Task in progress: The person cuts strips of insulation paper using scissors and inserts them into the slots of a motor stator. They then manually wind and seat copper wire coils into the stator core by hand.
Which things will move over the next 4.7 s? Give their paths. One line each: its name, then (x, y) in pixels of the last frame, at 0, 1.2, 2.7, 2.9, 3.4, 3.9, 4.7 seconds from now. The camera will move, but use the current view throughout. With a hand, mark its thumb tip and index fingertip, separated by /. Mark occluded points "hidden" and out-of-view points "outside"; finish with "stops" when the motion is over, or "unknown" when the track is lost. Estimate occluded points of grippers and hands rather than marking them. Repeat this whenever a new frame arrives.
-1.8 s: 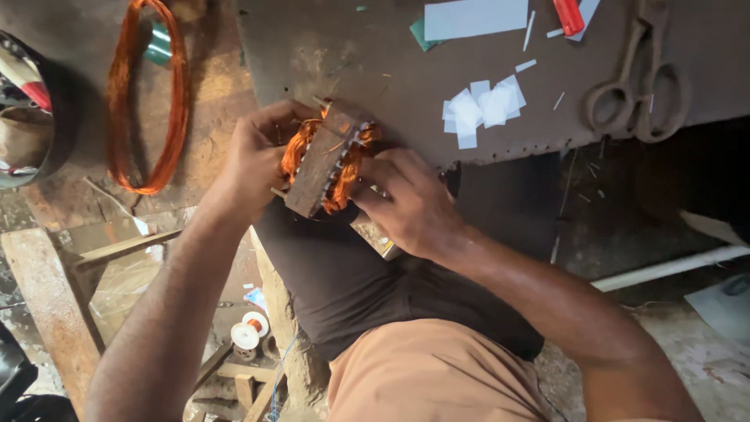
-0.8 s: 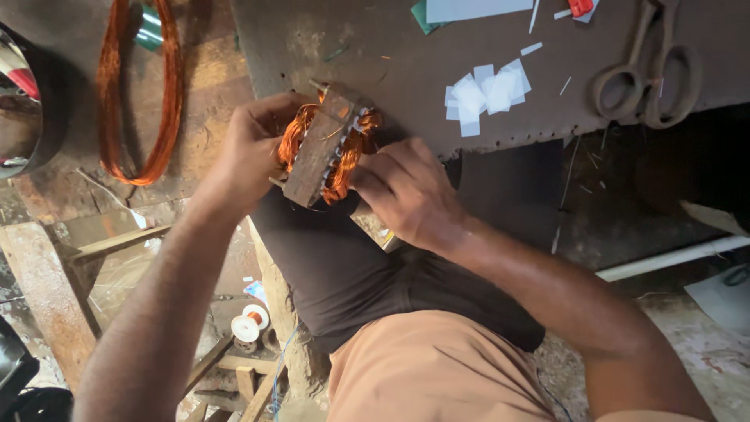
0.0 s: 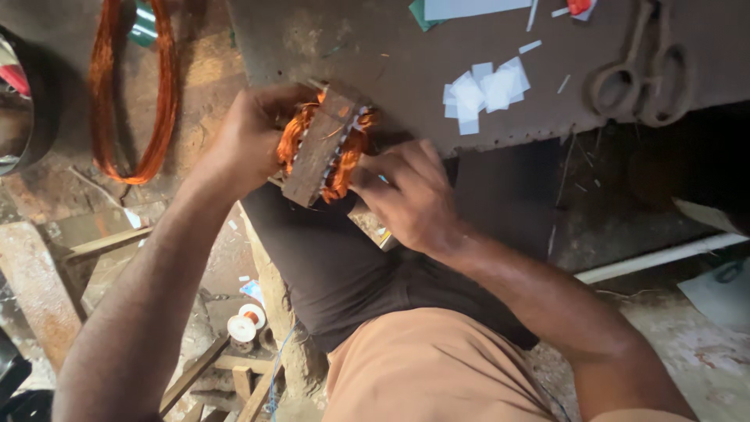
left hand: (333, 131)/(335, 107) (405, 234)/(409, 218) (250, 165)/(247, 168) (253, 150)/(249, 151) (305, 121)/(301, 98) (313, 137)/(320, 117) (315, 133)/(320, 113)
right hand: (357, 187)/(357, 175) (425, 239)/(426, 220) (366, 163)/(371, 156) (361, 166)/(370, 155) (356, 168)/(366, 148) (355, 164)/(364, 156) (360, 161)/(364, 155)

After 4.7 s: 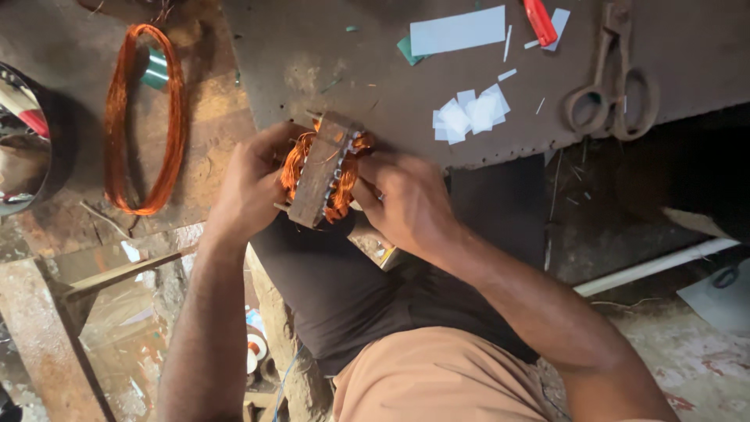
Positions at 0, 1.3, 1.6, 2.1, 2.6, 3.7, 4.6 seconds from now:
right hand: (357, 185)/(361, 180) (373, 187)/(352, 174) (371, 187)/(350, 175) (365, 185)/(353, 172) (362, 211)/(375, 198) (373, 179)/(351, 172) (370, 194)/(362, 184)

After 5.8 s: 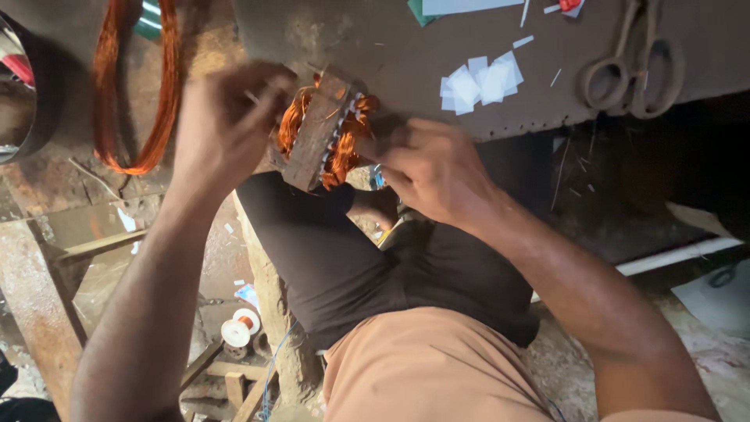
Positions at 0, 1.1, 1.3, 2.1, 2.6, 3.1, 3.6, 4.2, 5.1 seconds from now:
motor stator with copper windings: (320, 130) (348, 126) (337, 125) (334, 140) (314, 136) (344, 124) (358, 110) (360, 112) (327, 134)
left hand: (289, 73)/(296, 64) (377, 132)/(361, 95) (373, 126)/(357, 92) (358, 175)/(370, 74) (324, 145)/(326, 94) (375, 134)/(366, 92) (388, 112)/(373, 80) (391, 112)/(375, 74) (282, 130)/(285, 70)
right hand: (382, 168)/(370, 151) (363, 183)/(360, 163) (374, 188)/(349, 172) (397, 130)/(389, 77) (375, 205)/(368, 192) (371, 204)/(352, 173) (359, 168)/(360, 153) (376, 185)/(359, 161) (362, 189)/(373, 146)

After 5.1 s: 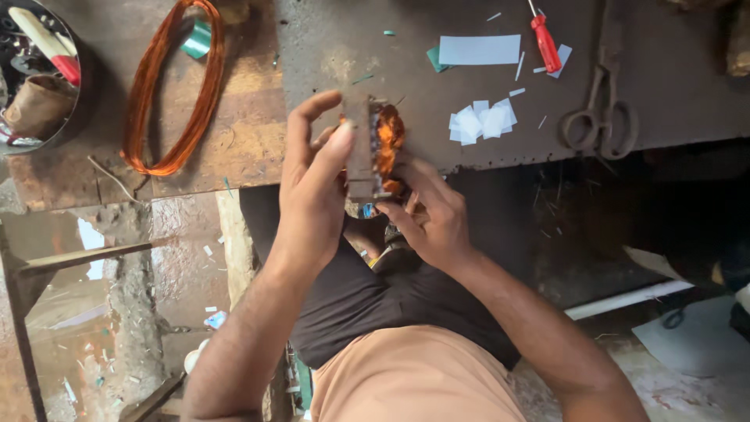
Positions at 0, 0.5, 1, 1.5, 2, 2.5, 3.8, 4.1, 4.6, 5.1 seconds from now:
motor stator with copper windings: (364, 149) (375, 165) (374, 145) (374, 145) (366, 209) (343, 144) (354, 143) (351, 142) (357, 147) (364, 135)
red-handled screwdriver: (544, 39) (544, 39) (544, 39) (544, 39) (544, 39) (562, 21) hidden hidden hidden (389, 216)
left hand: (344, 138)/(335, 93) (382, 195)/(363, 162) (290, 172)/(279, 104) (302, 152)/(311, 98) (337, 212)/(328, 170) (326, 128)/(295, 87) (354, 128)/(331, 98) (349, 124)/(332, 62) (333, 106)/(317, 84) (363, 105)/(330, 54)
right hand: (380, 203)/(395, 166) (405, 204)/(406, 169) (482, 140)/(463, 99) (464, 106)/(459, 69) (447, 101)/(452, 87) (549, 26)/(559, 4) (370, 202)/(366, 175) (316, 275)/(344, 248) (312, 268)/(362, 260) (350, 306)/(405, 294)

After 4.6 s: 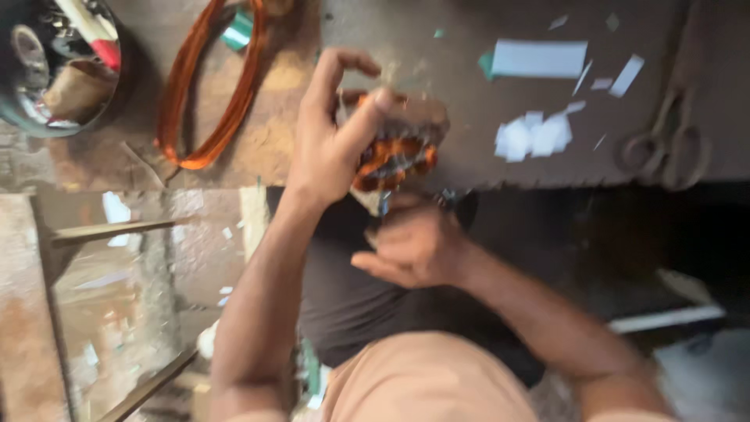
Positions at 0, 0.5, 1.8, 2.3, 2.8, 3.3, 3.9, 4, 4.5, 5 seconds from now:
motor stator with copper windings: (395, 135) (402, 123) (423, 132) (401, 115) (380, 131) (393, 135) stops
red-handled screwdriver: hidden (423, 211) hidden (513, 195) (617, 39) (598, 46) stops
copper wire coil: (211, 77) (211, 77) (211, 77) (211, 77) (211, 77) (187, 64) (172, 65) (160, 64) (218, 241) (421, 264)
left hand: (376, 90)/(359, 65) (407, 92)/(375, 33) (445, 87)/(411, 57) (398, 102)/(371, 63) (380, 142)/(332, 96) (248, 12)/(233, 11) outside outside (124, 273)/(150, 265) (366, 266)/(407, 261)
right hand: (339, 256)/(389, 252) (376, 298)/(433, 291) (376, 243)/(424, 253) (454, 259)/(512, 274) (534, 69)/(547, 85) (519, 97)/(526, 99) (516, 103)/(522, 105) (516, 100)/(523, 102) (545, 109)/(549, 112) (465, 271)/(454, 259)

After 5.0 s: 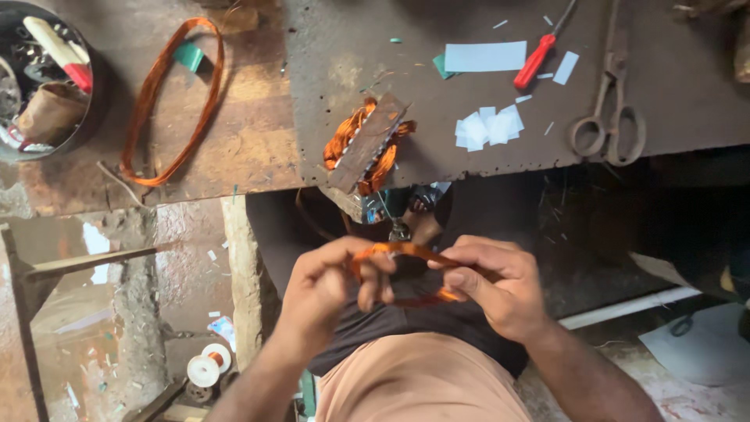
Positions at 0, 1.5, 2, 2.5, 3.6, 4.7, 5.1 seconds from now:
copper wire coil: (408, 273) (423, 254) (422, 236) (429, 256) (457, 193) (429, 159) (429, 157)
left hand: (345, 271)/(387, 267) (327, 240)/(333, 268) (353, 217)/(366, 241) (355, 234)/(376, 249) (305, 143)/(314, 140) (351, 146)/(352, 131) (351, 147)/(352, 134)
right hand: (447, 274)/(436, 265) (547, 238)/(519, 258) (524, 215)/(517, 205) (416, 280)/(419, 268) (431, 209)/(439, 200) (403, 168)/(407, 157) (406, 163)/(409, 156)

